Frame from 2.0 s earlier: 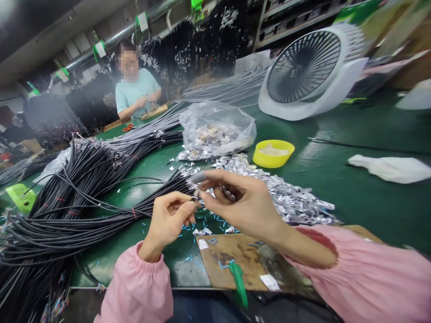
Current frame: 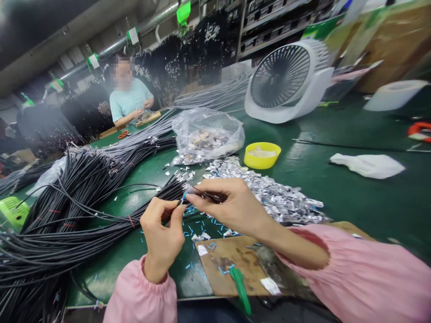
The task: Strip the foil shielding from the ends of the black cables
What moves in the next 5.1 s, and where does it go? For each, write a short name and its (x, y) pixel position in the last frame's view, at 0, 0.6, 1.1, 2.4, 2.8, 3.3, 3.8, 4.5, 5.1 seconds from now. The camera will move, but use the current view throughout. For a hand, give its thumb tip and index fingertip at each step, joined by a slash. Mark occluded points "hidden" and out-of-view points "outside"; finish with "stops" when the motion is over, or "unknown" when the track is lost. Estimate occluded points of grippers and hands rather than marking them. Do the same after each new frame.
black thread snips: (211, 196) (207, 182) (209, 200) (213, 204) (208, 195) (206, 189) (205, 185) (206, 176) (214, 186)
black cable: (178, 203) (184, 210) (176, 206) (173, 203) (182, 207) (186, 200) (182, 201) (186, 204) (179, 199)
left hand: (180, 204)/(181, 209) (191, 210)/(185, 216) (173, 207)/(176, 210) (170, 202)/(177, 219) (180, 206)/(182, 211) (182, 199)/(187, 210) (180, 202)/(184, 207) (183, 201)/(187, 208) (177, 197)/(183, 217)
right hand: (190, 194)/(194, 206) (191, 201)/(195, 203) (177, 205)/(193, 213) (188, 198)/(179, 201) (182, 198)/(193, 201) (193, 188)/(198, 193) (181, 188)/(192, 197) (185, 185)/(196, 195) (190, 182)/(189, 186)

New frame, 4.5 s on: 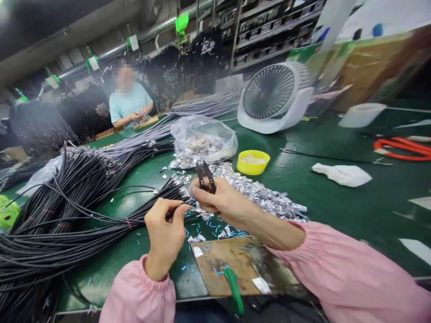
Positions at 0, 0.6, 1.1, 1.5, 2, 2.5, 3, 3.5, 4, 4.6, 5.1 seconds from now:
black thread snips: (206, 179) (213, 188) (203, 198) (214, 184) (214, 197) (216, 211) (212, 200) (219, 194) (218, 198) (208, 203) (205, 186)
left hand: (183, 203)/(185, 210) (176, 199)/(181, 218) (179, 201)/(183, 219) (176, 202)/(181, 210) (178, 203)/(180, 210) (177, 205)/(179, 208) (176, 205)/(182, 226) (181, 208)/(183, 212) (181, 208)/(183, 214) (181, 207)/(182, 215) (186, 211)/(187, 219)
right hand: (186, 187)/(194, 197) (190, 184)/(189, 188) (206, 196)/(192, 197) (191, 183)/(187, 180) (192, 198)/(195, 207) (196, 208)/(194, 215) (190, 197)/(183, 204) (193, 192)/(185, 192) (194, 202)/(187, 198) (193, 203)/(188, 204) (197, 202)/(195, 203)

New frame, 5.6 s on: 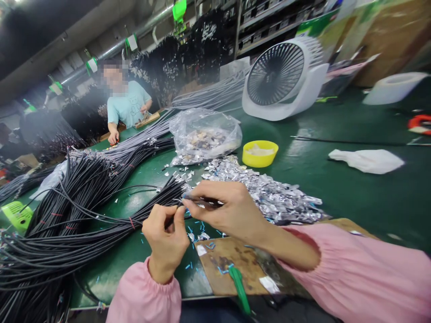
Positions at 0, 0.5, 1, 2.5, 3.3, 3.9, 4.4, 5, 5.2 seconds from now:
black thread snips: (206, 202) (205, 199) (201, 197) (200, 181) (207, 201) (208, 202) (204, 205) stops
black cable: (180, 204) (182, 206) (183, 205) (175, 209) (175, 208) (176, 207) (165, 207) stops
left hand: (178, 206)/(180, 216) (178, 208)/(183, 218) (178, 204)/(180, 208) (171, 206)/(180, 221) (176, 208)/(176, 213) (172, 207)/(175, 212) (165, 206)/(167, 217) stops
right hand: (187, 198)/(191, 208) (194, 200)/(186, 204) (190, 196)/(189, 202) (185, 195)/(191, 201) (179, 202)/(191, 212) (189, 205)/(193, 216) (180, 202)/(169, 203) (182, 201)/(172, 207) (182, 203)/(172, 209)

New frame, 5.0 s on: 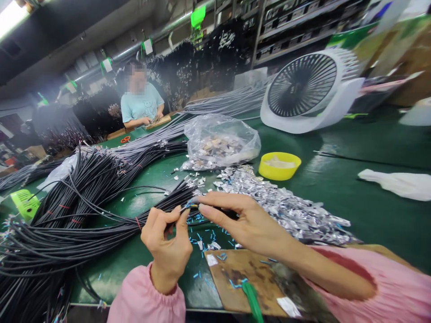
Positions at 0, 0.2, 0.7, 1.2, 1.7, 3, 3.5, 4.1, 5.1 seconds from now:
black thread snips: (226, 213) (226, 214) (227, 213) (227, 215) (231, 197) (222, 200) (232, 204) (237, 212) (247, 210)
black cable: (182, 209) (183, 210) (186, 208) (184, 211) (201, 214) (194, 209) (193, 209) (188, 206) (190, 208)
left hand: (181, 209)/(183, 218) (181, 210)/(184, 218) (185, 211)/(185, 212) (185, 203)/(184, 228) (198, 212)/(199, 216) (189, 204)/(191, 229) (187, 206)/(191, 230) (183, 202)/(189, 224) (186, 205)/(190, 225)
right hand: (200, 205)/(188, 210) (199, 206)/(187, 212) (201, 204)/(190, 210) (201, 205)/(192, 213) (198, 202)/(209, 205) (197, 205)/(197, 210) (202, 200)/(205, 210) (209, 203)/(207, 205) (210, 201)/(205, 193)

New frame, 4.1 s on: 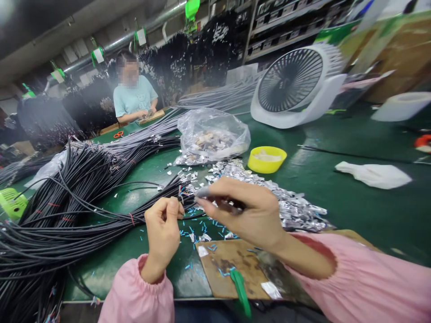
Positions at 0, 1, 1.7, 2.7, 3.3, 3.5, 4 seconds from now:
black thread snips: (228, 205) (236, 202) (232, 194) (231, 203) (230, 193) (226, 199) (214, 186)
black cable: (180, 201) (181, 203) (185, 203) (189, 205) (186, 206) (188, 207) (190, 213)
left hand: (175, 197)/(181, 218) (179, 200)/(182, 219) (183, 202)/(190, 217) (189, 205)/(191, 215) (182, 204)/(184, 226) (183, 204)/(186, 226) (190, 211)/(189, 233)
right hand: (201, 197)/(198, 200) (201, 195)/(197, 188) (197, 193)/(193, 190) (202, 200)/(190, 192) (200, 199)/(188, 191) (199, 206)/(188, 191) (201, 212)/(189, 208)

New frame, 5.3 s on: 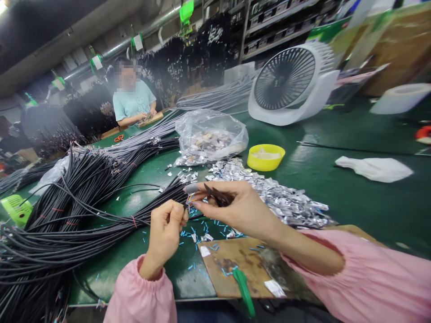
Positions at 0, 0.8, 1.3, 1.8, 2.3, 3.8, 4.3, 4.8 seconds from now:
black thread snips: (218, 196) (230, 167) (217, 173) (217, 196) (219, 201) (215, 211) (215, 199) (216, 204)
black cable: (186, 205) (194, 275) stops
left hand: (181, 201)/(184, 223) (195, 206)/(193, 210) (177, 197)/(180, 197) (184, 202)/(187, 199) (180, 203)/(187, 207) (176, 200)/(185, 217) (173, 194)/(179, 213) (176, 197)/(184, 214)
right hand: (194, 203)/(180, 192) (208, 168)/(195, 163) (204, 171)/(191, 176) (194, 193)/(189, 197) (195, 196)/(186, 198) (200, 200)/(182, 197) (193, 199)/(184, 183) (192, 198)/(182, 200)

